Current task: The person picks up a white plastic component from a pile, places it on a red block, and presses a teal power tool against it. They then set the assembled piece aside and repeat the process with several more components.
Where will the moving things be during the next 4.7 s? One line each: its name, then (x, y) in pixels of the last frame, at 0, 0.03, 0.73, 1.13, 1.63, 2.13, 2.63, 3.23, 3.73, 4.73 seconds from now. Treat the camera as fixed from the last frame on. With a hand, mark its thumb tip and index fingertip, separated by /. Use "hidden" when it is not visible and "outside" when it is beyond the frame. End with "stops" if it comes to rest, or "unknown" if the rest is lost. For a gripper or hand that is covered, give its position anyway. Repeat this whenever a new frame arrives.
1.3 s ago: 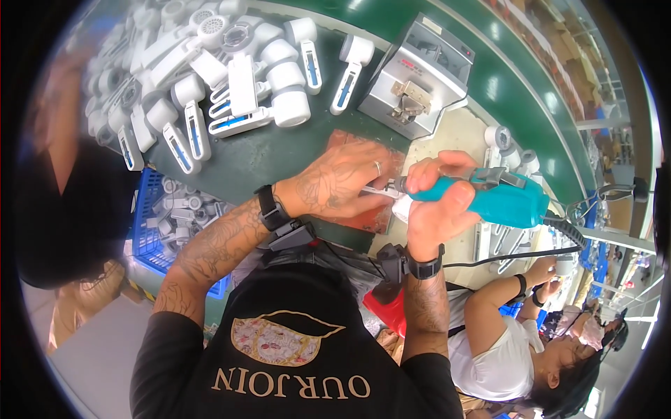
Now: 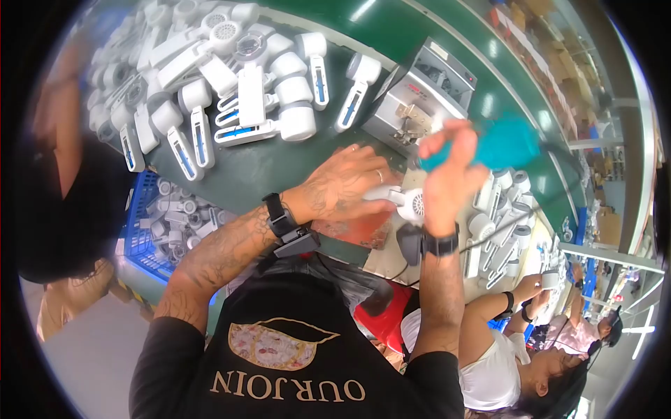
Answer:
teal electric screwdriver: (491, 149) (495, 161) (479, 180) (494, 125) (501, 203) (480, 210) (482, 216) (474, 299) (467, 324) (492, 118)
white plastic handheld fan: (393, 198) (396, 199) (393, 198) (394, 195) (397, 200) (395, 201) (391, 213) (435, 208) (461, 204) hidden
left hand: (387, 207)/(392, 185) (388, 208)/(393, 185) (393, 207)/(389, 185) (384, 205)/(389, 184) (384, 200)/(396, 184) (382, 204)/(395, 186) (374, 217)/(382, 198) (141, 41)/(144, 24) (464, 219)/(450, 190) (389, 211)/(398, 184)
right hand: (471, 128)/(450, 125) (475, 142)/(453, 136) (456, 167)/(439, 168) (477, 104)/(457, 102) (489, 186)/(462, 170) (457, 198)/(440, 190) (467, 207)/(444, 195) (466, 301)/(443, 264) (445, 334)/(435, 291) (478, 101)/(457, 96)

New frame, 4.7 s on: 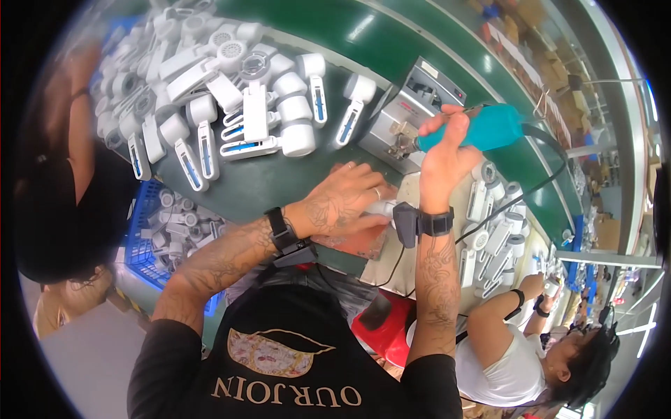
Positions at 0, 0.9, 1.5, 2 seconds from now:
teal electric screwdriver: (477, 129) (473, 188) (478, 165) (468, 133)
right hand: (462, 114)/(443, 110) (453, 174)/(436, 171) (463, 147)/(441, 146) (454, 118)/(435, 121)

